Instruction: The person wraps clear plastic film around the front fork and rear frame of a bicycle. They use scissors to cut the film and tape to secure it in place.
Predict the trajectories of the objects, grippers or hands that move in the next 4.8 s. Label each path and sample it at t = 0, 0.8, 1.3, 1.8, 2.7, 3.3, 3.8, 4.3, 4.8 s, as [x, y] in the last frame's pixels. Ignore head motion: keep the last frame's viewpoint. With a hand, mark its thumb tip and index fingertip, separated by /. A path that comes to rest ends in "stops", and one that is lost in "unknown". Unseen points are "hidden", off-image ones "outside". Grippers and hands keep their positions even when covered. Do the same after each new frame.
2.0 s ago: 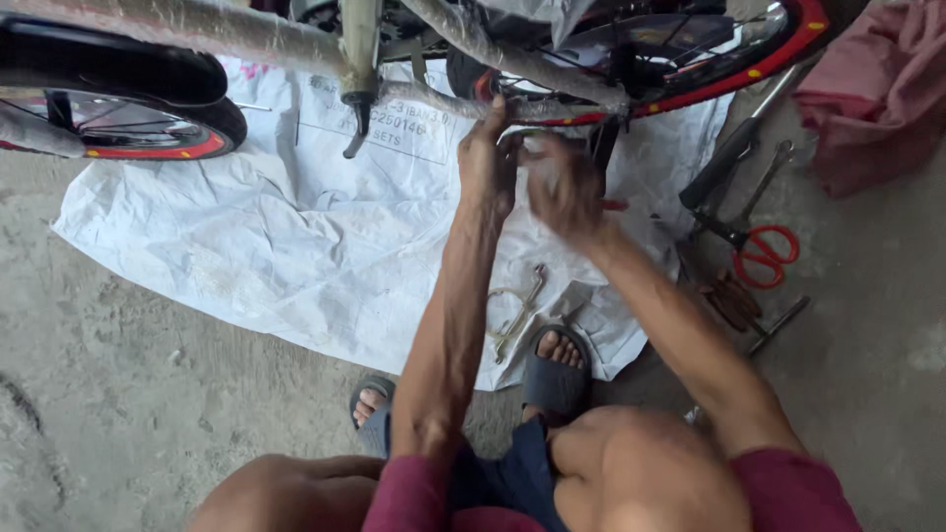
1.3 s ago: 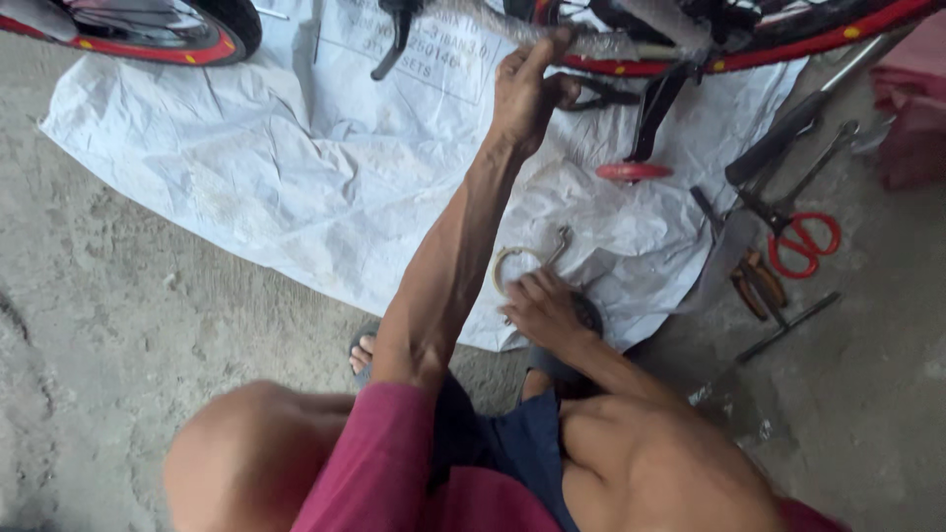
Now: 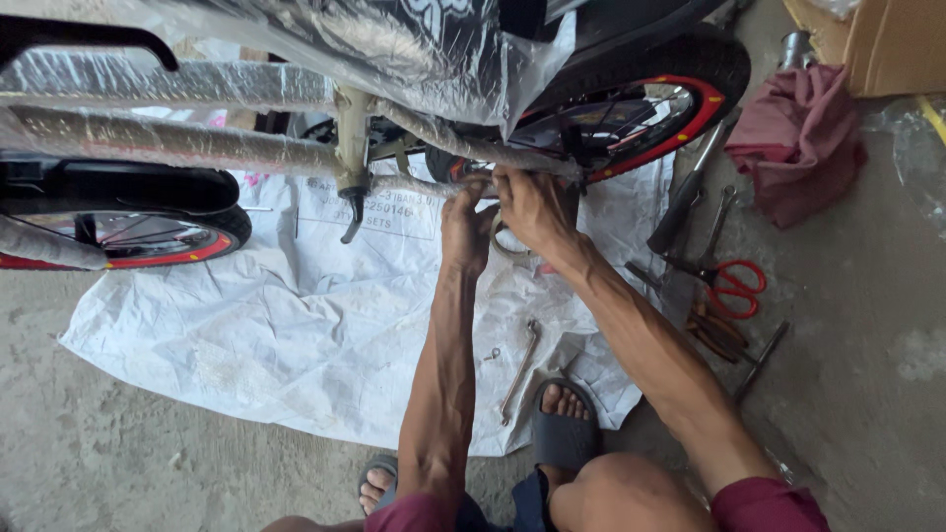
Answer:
roll of clear tape: [511, 233] [510, 233] [505, 227] [505, 228] [498, 221] [479, 236] [470, 227] hidden hidden
left hand: [476, 185]/[488, 176] [468, 195]/[483, 144] [489, 200]/[493, 193] [493, 205]/[497, 193] [495, 184]/[491, 155] [486, 190]/[490, 168] [477, 202]/[472, 199] [474, 198]/[469, 192] [464, 179]/[457, 178]
right hand: [497, 178]/[498, 169] [534, 226]/[533, 208] [528, 239]/[528, 207] [522, 231]/[514, 209] [505, 194]/[515, 164] [482, 203]/[481, 199] [483, 210]/[467, 189] [469, 217]/[464, 193] [465, 188]/[459, 184]

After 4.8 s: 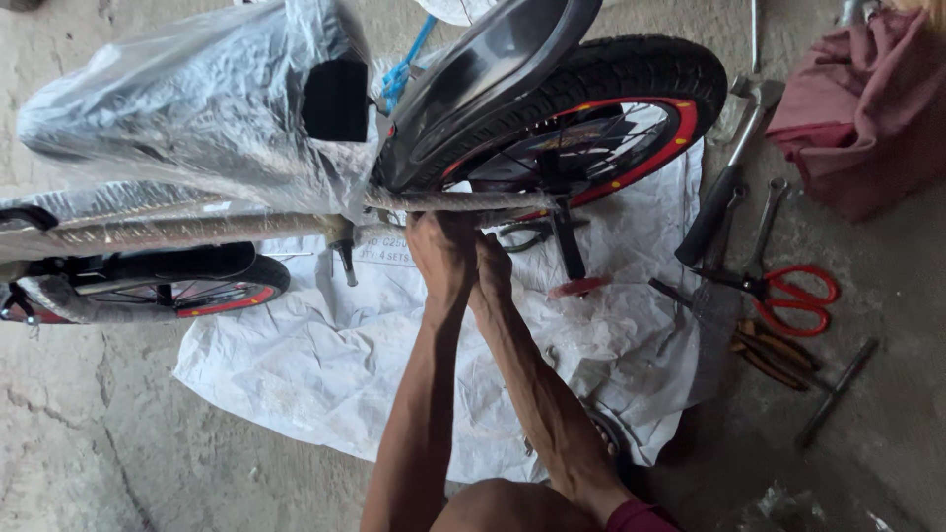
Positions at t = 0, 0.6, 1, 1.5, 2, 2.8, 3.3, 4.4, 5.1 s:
roll of clear tape: hidden hidden hidden hidden [485, 196] [527, 270] [498, 259] [471, 259] [460, 231]
left hand: [464, 209]/[456, 209] [478, 195]/[456, 192] [486, 212]/[481, 208] [499, 223]/[500, 214] [499, 216]/[500, 200] [484, 227]/[492, 187] [502, 219]/[507, 210] [469, 217]/[465, 209] [471, 223]/[476, 194]
right hand: [471, 216]/[467, 212] [472, 208]/[470, 198] [494, 208]/[492, 199] [488, 192]/[495, 184] [502, 213]/[517, 201] [537, 283]/[532, 283] [488, 221]/[485, 212] [471, 214]/[465, 199] [473, 209]/[461, 204]

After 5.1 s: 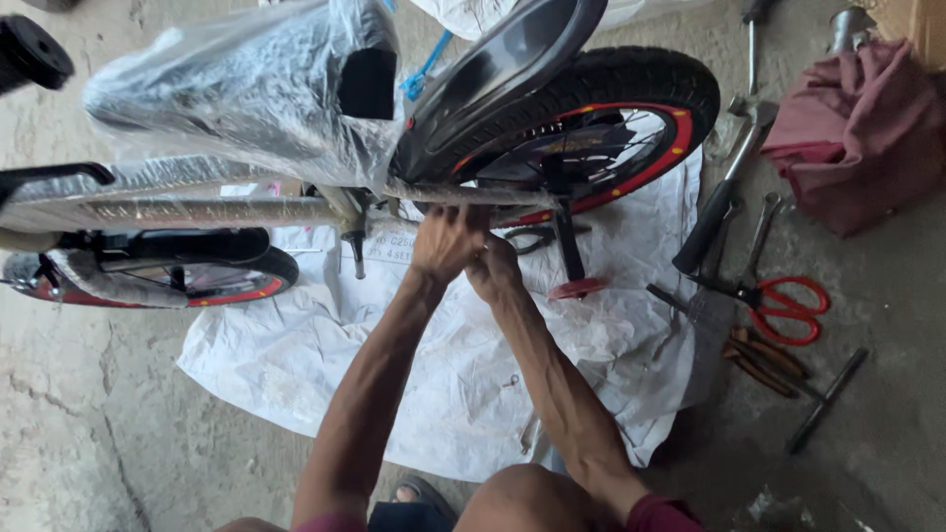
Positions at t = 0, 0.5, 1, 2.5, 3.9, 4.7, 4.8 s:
roll of clear tape: [463, 231] [454, 206] [501, 213] [512, 281] [436, 196] [411, 179] [418, 178]
left hand: [473, 226]/[480, 199] [513, 263]/[515, 227] [493, 265]/[504, 258] [452, 238]/[447, 226] [434, 203]/[444, 202] stops
right hand: [476, 213]/[465, 208] [480, 236]/[463, 211] [497, 225]/[511, 203] [490, 287]/[498, 270] [426, 219]/[423, 216] [408, 199]/[397, 181] [414, 198]/[403, 183]

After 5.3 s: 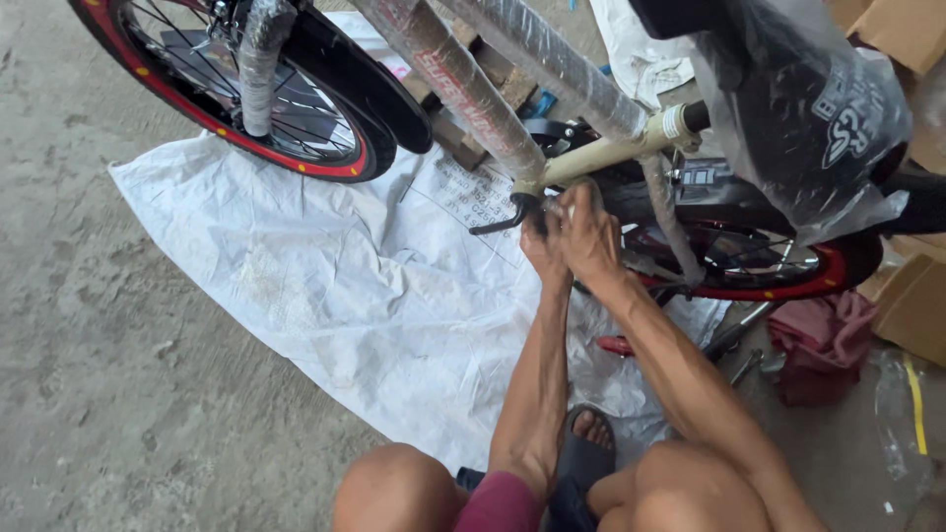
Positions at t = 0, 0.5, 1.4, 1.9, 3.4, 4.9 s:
roll of clear tape: [576, 197] [578, 209] [584, 188] [587, 178] [582, 201] [589, 185]
right hand: [559, 206]/[571, 192] [553, 219]/[563, 199] [570, 221]/[551, 208] [571, 219]/[531, 192] [565, 215]/[586, 174] [563, 189]/[596, 166]

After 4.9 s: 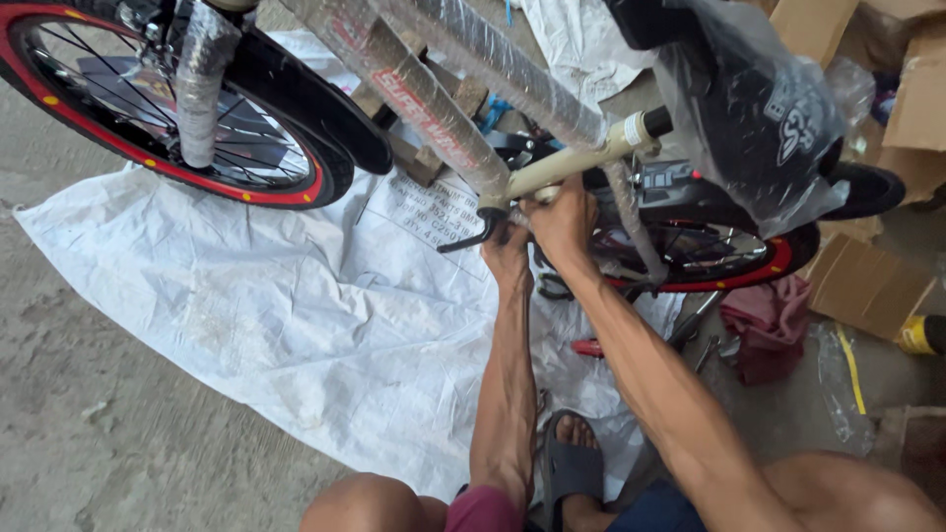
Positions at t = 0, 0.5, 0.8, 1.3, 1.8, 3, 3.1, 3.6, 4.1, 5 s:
roll of clear tape: [547, 194] [541, 190] hidden hidden hidden hidden hidden [491, 248] [479, 253] [554, 220]
left hand: [523, 222]/[518, 220] [523, 225]/[509, 212] [520, 229]/[501, 217] [514, 227]/[501, 222] [516, 223]/[502, 215] [505, 245]/[499, 241] [509, 245]/[497, 239] [495, 257]/[485, 260] [481, 258]/[477, 264] [556, 249]/[571, 235]
right hand: [522, 199]/[551, 175] [521, 200]/[540, 174] [520, 192]/[542, 161] [521, 191]/[534, 175] [522, 187]/[536, 164] [531, 202]/[525, 172] [531, 202]/[521, 178] [522, 204]/[505, 192] [506, 261]/[484, 251] [558, 268]/[547, 229]

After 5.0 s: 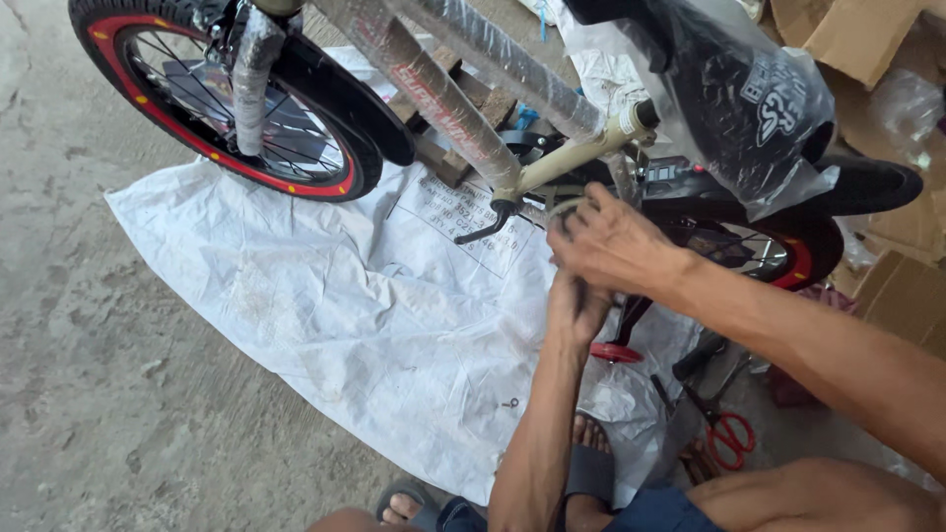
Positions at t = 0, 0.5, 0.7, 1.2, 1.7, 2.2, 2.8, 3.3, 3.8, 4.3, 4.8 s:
roll of clear tape: [569, 217] [581, 202] [585, 196] [594, 183] hidden hidden hidden hidden hidden [516, 235] [515, 247]
left hand: [576, 250]/[592, 238] [607, 229]/[623, 218] [610, 231]/[626, 222] [596, 231]/[611, 223] [538, 219]/[528, 213] [533, 207]/[536, 216] [536, 208]/[529, 202] [530, 217]/[523, 223] [528, 226]/[516, 220] [517, 244]/[509, 242] [518, 260]/[507, 263]
right hand: [571, 263]/[562, 226] [569, 212]/[570, 195] [560, 217]/[557, 198] [564, 222]/[565, 210] [548, 222]/[554, 207] [547, 202]/[556, 171] [548, 209]/[535, 193] [533, 198]/[533, 188] [542, 209]/[550, 174] [534, 198]/[550, 179] [532, 206]/[527, 192]

